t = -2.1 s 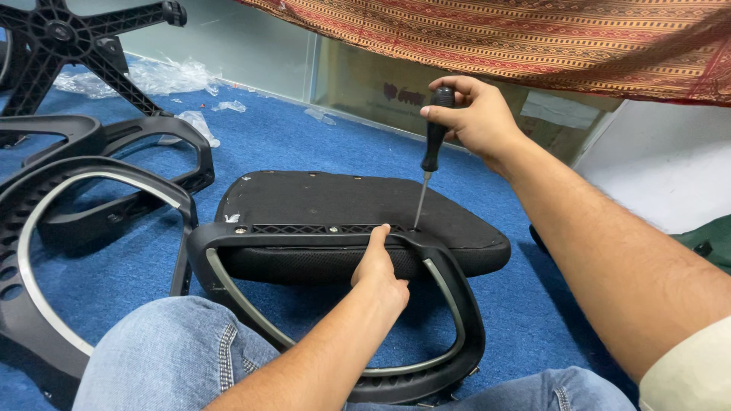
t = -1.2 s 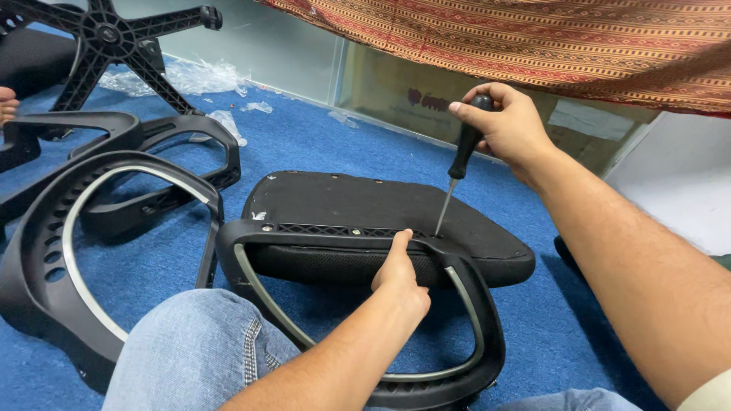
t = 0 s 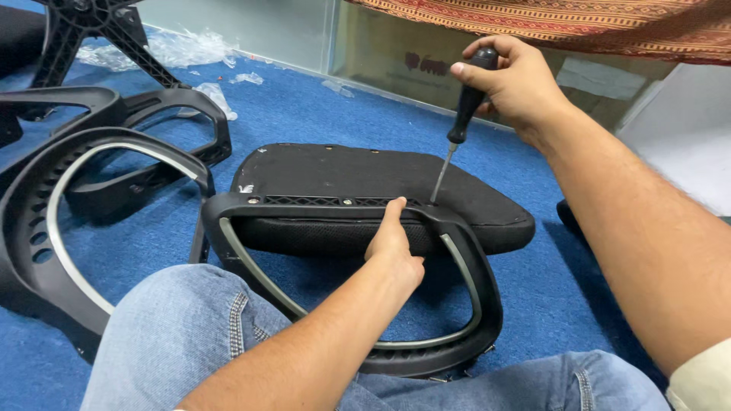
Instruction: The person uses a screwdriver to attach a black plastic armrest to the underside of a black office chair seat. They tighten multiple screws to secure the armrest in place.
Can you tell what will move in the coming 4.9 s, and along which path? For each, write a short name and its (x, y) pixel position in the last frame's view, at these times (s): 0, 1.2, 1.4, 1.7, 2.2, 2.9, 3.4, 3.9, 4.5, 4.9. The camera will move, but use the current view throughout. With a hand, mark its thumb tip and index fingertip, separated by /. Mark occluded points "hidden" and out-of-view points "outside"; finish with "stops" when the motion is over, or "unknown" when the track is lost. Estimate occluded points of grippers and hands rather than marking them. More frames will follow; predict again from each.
black-handled screwdriver: (459, 129) (462, 130) (459, 129) (461, 129) (455, 117) (360, 100) (383, 92) (453, 110) (445, 122) (443, 127)
small metal screw: (432, 204) (436, 205) (434, 205) (433, 206) (427, 198) (363, 189) (386, 184) (426, 196) (422, 202) (424, 207)
left hand: (404, 197)/(399, 234) (407, 199)/(401, 238) (407, 199)/(397, 241) (405, 200)/(395, 240) (399, 194)/(396, 224) (329, 190)/(352, 212) (348, 184)/(372, 200) (393, 193)/(392, 231) (394, 199)/(389, 243) (397, 201)/(389, 244)
right hand: (459, 75)/(467, 61) (457, 79)/(472, 55) (460, 77)/(471, 47) (455, 74)/(470, 60) (458, 51)/(463, 46) (328, 46)/(348, 7) (352, 35)/outside (456, 45)/(459, 27) (441, 59)/(447, 50) (449, 61)/(443, 53)

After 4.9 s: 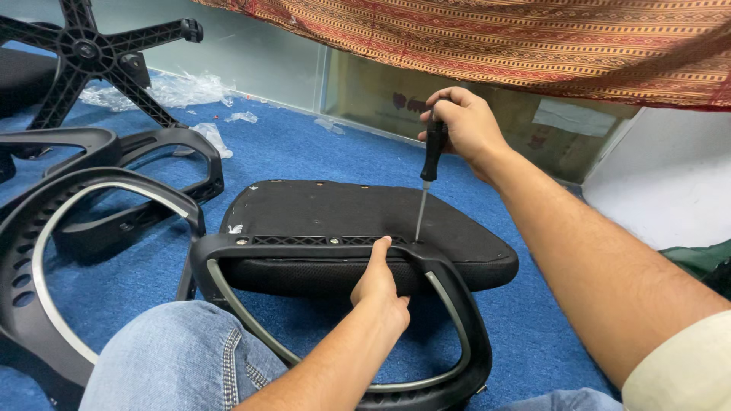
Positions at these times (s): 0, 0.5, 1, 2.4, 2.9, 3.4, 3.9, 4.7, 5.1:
right hand: (432, 111)/(427, 103) (424, 110)/(420, 94) (424, 107)/(419, 92) (413, 112)/(417, 104) (430, 113)/(429, 105) (441, 113)/(437, 101) (440, 117)/(435, 96) (426, 112)/(434, 107) (441, 111)/(439, 105)

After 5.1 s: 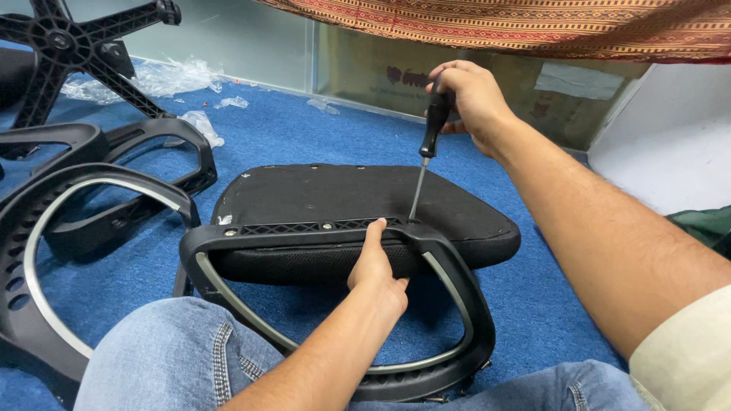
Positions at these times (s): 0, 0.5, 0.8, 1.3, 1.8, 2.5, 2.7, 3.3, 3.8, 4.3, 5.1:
right hand: (435, 82)/(432, 76) (440, 89)/(441, 75) (422, 96)/(434, 74) (423, 83)/(433, 76) (427, 84)/(429, 77) (419, 86)/(431, 65) (432, 84)/(431, 66) (441, 85)/(439, 73) (441, 87)/(445, 69) (431, 85)/(436, 61) (437, 82)/(437, 77)

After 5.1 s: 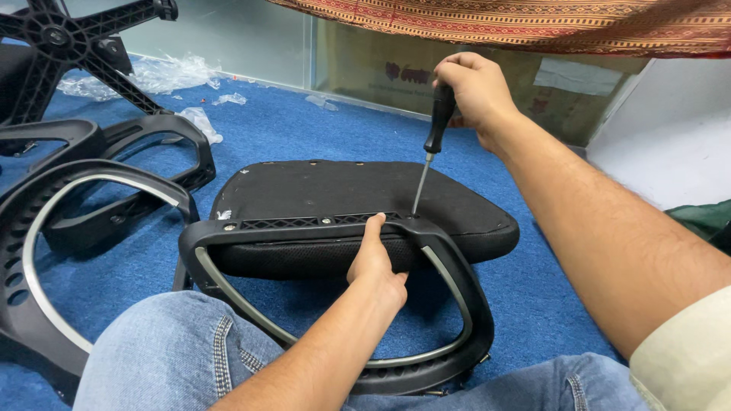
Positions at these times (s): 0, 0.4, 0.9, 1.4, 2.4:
black-handled screwdriver: (434, 139) (432, 139) (463, 129) (473, 219) (473, 215)
right hand: (436, 78)/(435, 73) (439, 83)/(439, 64) (432, 82)/(437, 60) (415, 209)/(414, 203) (408, 186)/(418, 190)

